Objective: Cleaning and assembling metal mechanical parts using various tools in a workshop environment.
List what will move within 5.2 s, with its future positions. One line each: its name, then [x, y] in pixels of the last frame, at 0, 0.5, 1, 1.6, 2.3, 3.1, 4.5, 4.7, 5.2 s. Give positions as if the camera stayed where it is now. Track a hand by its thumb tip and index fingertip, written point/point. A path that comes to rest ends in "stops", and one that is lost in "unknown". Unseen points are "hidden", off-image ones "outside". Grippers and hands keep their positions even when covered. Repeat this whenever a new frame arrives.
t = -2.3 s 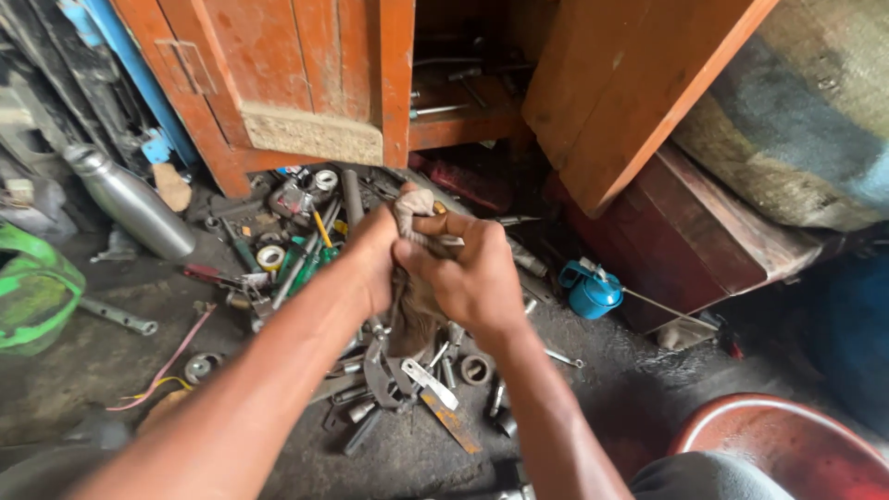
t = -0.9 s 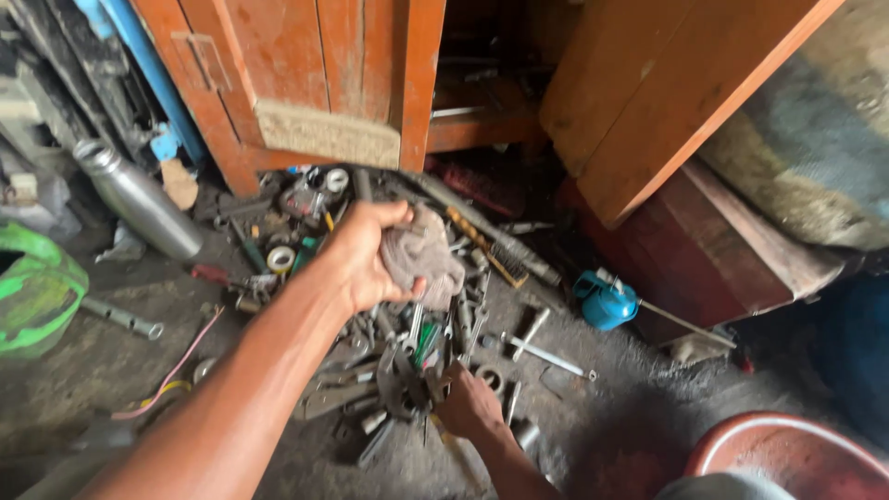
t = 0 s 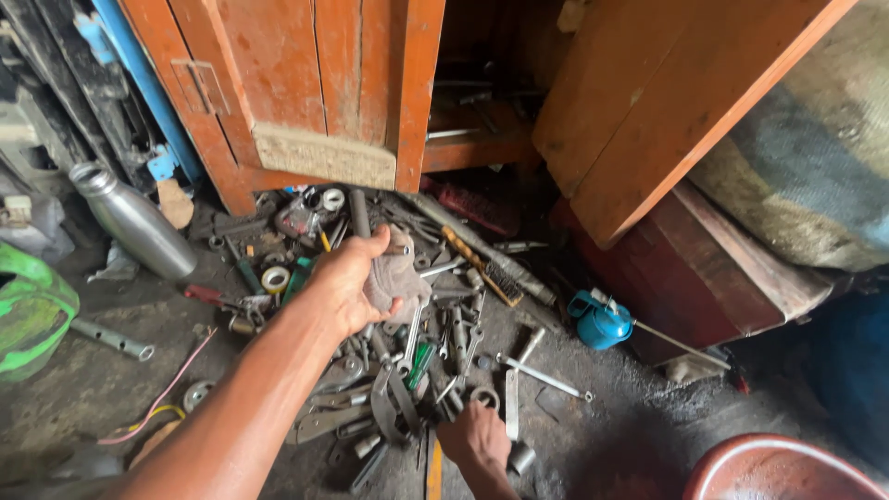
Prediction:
dirty beige rag: [396, 274] [425, 303] [454, 309] [452, 296] [443, 286] [421, 258] [404, 258] [407, 243] [400, 225]
thin dark metal file: [447, 404] [545, 279] [504, 275] [494, 284] [511, 297] [463, 294] [430, 319] [426, 316] [461, 337]
small steel tube: [404, 251] [426, 278] [444, 282] [441, 287] [431, 290] [423, 297] [408, 304] [408, 300] [406, 286]
left hand: [384, 225]/[397, 241] [406, 259]/[426, 267] [428, 277]/[442, 269] [426, 282]/[435, 270] [415, 265]/[439, 263] [380, 224]/[392, 240] [355, 233]/[370, 229] [359, 208]/[377, 221] [359, 183]/[380, 230]
right hand: [450, 420]/[462, 432] [554, 267]/[547, 272] [537, 264]/[538, 273] [538, 285]/[539, 286] [567, 258]/[556, 269] [458, 309]/[452, 303] [445, 315]/[435, 335] [440, 320]/[426, 346] [434, 306]/[429, 334]

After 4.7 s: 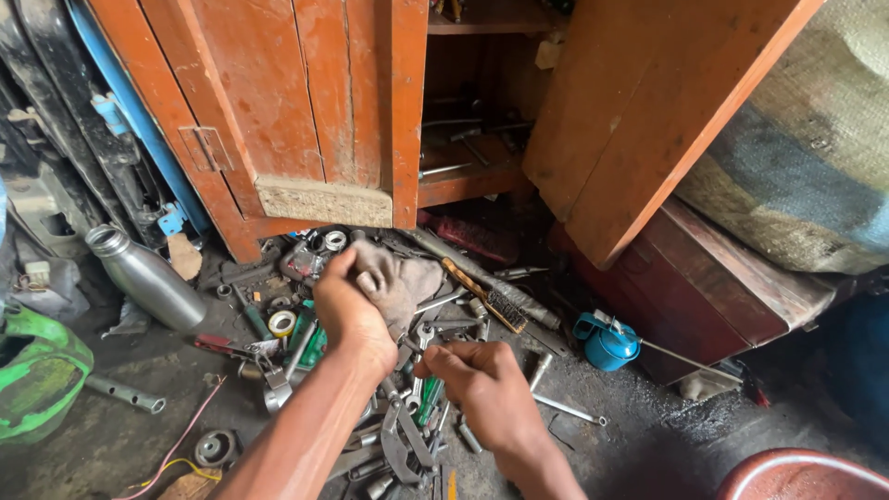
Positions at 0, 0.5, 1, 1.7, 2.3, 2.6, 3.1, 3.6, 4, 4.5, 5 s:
dirty beige rag: [396, 282] [386, 266] [300, 240] [411, 300] [416, 302] [428, 286] [433, 294] [409, 282] [409, 293] [420, 300] [394, 257]
thin dark metal file: [417, 350] [449, 368] [440, 355] [427, 334] [429, 340] [410, 350] [415, 356] [419, 340] [435, 343] [432, 340] [465, 337]
small steel tube: [401, 336] [395, 323] [396, 321] [396, 319] [401, 325] [395, 320] [399, 322] [394, 317] [398, 320] [404, 323] [364, 288]
left hand: [349, 252]/[366, 264] [346, 231]/[367, 272] [270, 222]/[274, 229] [377, 267]/[384, 266] [386, 274]/[389, 280] [400, 247]/[378, 272] [399, 259]/[386, 274] [370, 247]/[373, 247] [384, 258]/[372, 266] [394, 275]/[387, 280] [350, 226]/[369, 231]
right hand: [430, 354]/[419, 379] [421, 341]/[420, 368] [488, 353]/[486, 356] [428, 345]/[436, 333] [433, 346]/[437, 339] [425, 351]/[405, 375] [442, 340]/[426, 362] [420, 345]/[429, 345] [431, 349]/[440, 336] [431, 348]/[436, 339] [478, 343]/[462, 372]

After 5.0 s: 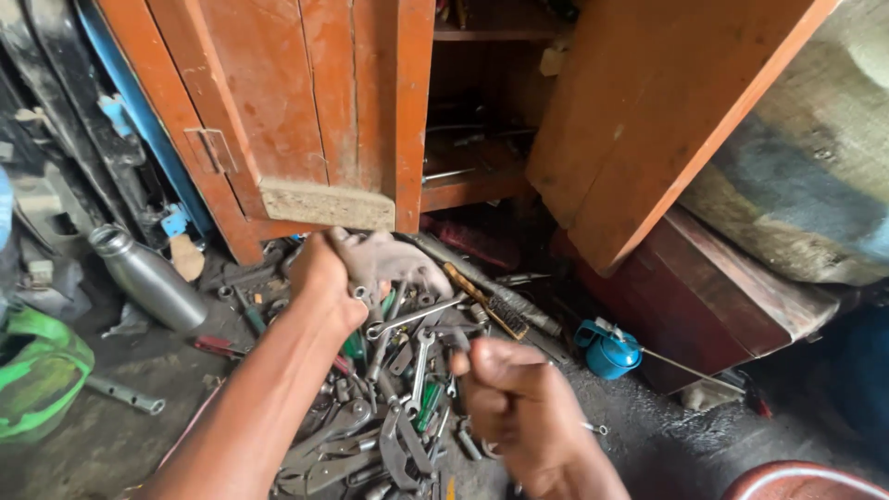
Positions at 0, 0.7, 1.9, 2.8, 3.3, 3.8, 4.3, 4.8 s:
dirty beige rag: [392, 262] [412, 290] [414, 297] [424, 306] [349, 277] [432, 327] [451, 399] [430, 313]
thin dark metal file: [461, 342] [422, 346] [451, 330] [432, 356] [526, 415] hidden hidden hidden
small steel tube: [361, 293] [397, 329] [394, 326] hidden hidden [428, 333] [529, 350] [541, 346]
left hand: [348, 231]/[367, 237] [373, 260]/[381, 256] [369, 266]/[394, 268] [389, 269]/[401, 274] [337, 226]/[334, 248] [448, 282]/[436, 301] [473, 345]/[481, 345] [432, 285]/[439, 278]
right hand: [474, 348]/[458, 377] [419, 348]/[428, 339] [457, 343]/[455, 333] [441, 368]/[432, 358] [506, 434]/[498, 430] [466, 360]/[460, 330] [525, 321]/[480, 305] [538, 301]/[504, 292]

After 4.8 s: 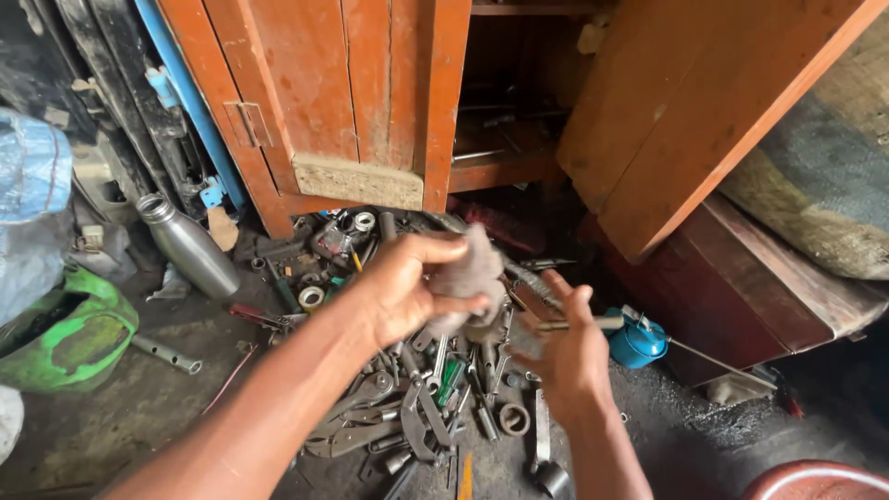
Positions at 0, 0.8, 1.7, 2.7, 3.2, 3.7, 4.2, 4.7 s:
dirty beige rag: [468, 285] [361, 287] [355, 275] [491, 395] [524, 347] [517, 383] [505, 394] [503, 335]
steel ratchet wrench: hidden hidden hidden [532, 314] [563, 291] [592, 304] [544, 285] [597, 277]
left hand: [473, 256]/[478, 251] [379, 269]/[373, 261] [346, 247]/[351, 227] [509, 368]/[510, 323] [570, 316]/[552, 329] [561, 360]/[540, 374] [559, 312]/[551, 329] [519, 337]/[497, 322]
right hand: [581, 279]/[543, 269] outside [388, 409]/[368, 380] [525, 346]/[525, 343] [556, 254]/[544, 269] [639, 229]/[626, 241] [552, 255]/[541, 259] [698, 207]/[671, 215]

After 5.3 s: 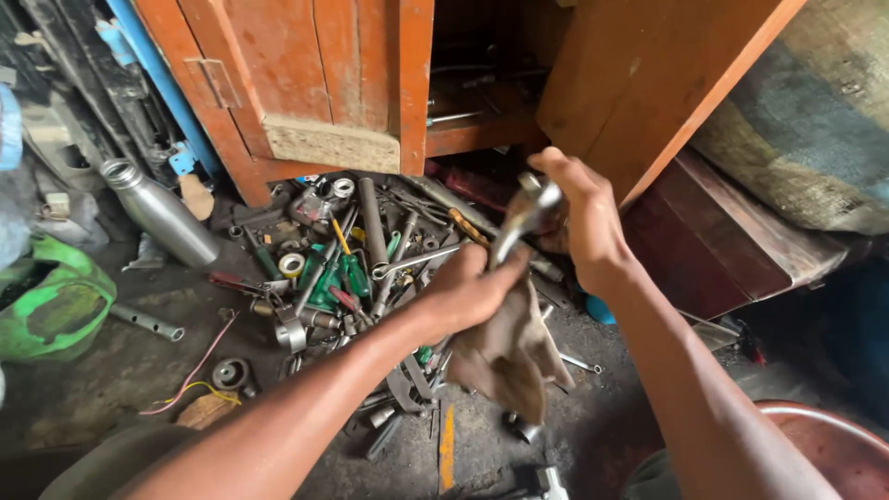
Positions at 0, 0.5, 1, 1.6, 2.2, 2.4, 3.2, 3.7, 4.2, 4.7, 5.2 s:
dirty beige rag: [508, 347] [519, 204] [463, 210] [475, 226] [456, 223] [456, 239] [492, 288] [604, 232] [578, 302] [633, 226] [624, 234]
steel ratchet wrench: [507, 243] [424, 228] [431, 284] [462, 309] [459, 293] [426, 303] [418, 292] [446, 413] hidden hidden hidden
wooden-handled wire brush: [474, 233] [474, 233] [474, 233] [474, 233] [474, 233] [474, 233] [474, 233] [474, 233] [474, 233] [481, 216] [483, 239]
left hand: [527, 260]/[507, 298] [450, 232]/[424, 258] [455, 282]/[431, 287] [484, 301]/[477, 320] [488, 299]/[478, 294] [454, 298]/[435, 299] [414, 319]/[393, 328] [453, 426]/[434, 423] [463, 477]/[453, 477] [513, 271]/[503, 277] [521, 275]/[520, 273]
right hand: [550, 166]/[531, 178] [539, 200]/[523, 205] [481, 197]/[464, 198] [487, 204]/[480, 194] [473, 199]/[456, 197] [472, 219]/[458, 221] [474, 269]/[449, 260] [601, 215]/[590, 200] [561, 271]/[549, 261] [640, 190]/[622, 193] [628, 201]/[623, 197]

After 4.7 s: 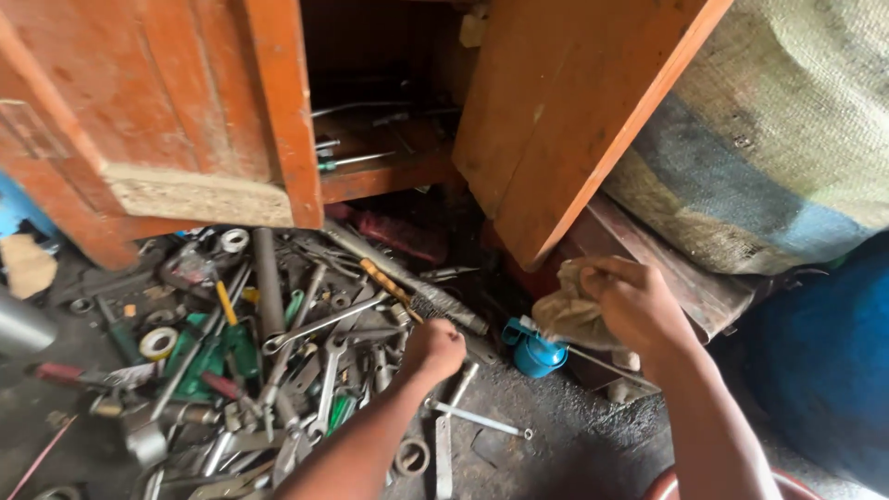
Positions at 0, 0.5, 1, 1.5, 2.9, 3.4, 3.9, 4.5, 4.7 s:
dirty beige rag: [576, 308] [567, 319] [568, 320] [573, 327] [694, 283] [354, 224] [408, 134] [197, 87] [206, 163]
long gray metal pipe: [406, 278] [406, 278] [406, 278] [393, 291] [470, 294] [330, 427] [320, 402] [273, 354] [280, 387]
wooden-handled wire brush: [406, 299] [415, 318] [415, 318] [415, 318] [415, 318] [415, 318] [415, 318] hidden hidden
left hand: [458, 340]/[448, 347] [471, 338]/[471, 335] [515, 273]/[508, 259] [451, 382]/[461, 352] [564, 23]/[503, 26] [329, 139]/[348, 258] outside/[351, 142] outside/[237, 87] [145, 119]/[231, 158]
right hand: [582, 268]/[564, 268] [569, 280]/[564, 273] [590, 281]/[587, 266] [584, 284]/[580, 272] [744, 249]/[699, 220] [429, 122]/[430, 86] [323, 54]/[346, 110] outside/[152, 5] outside/[144, 103]

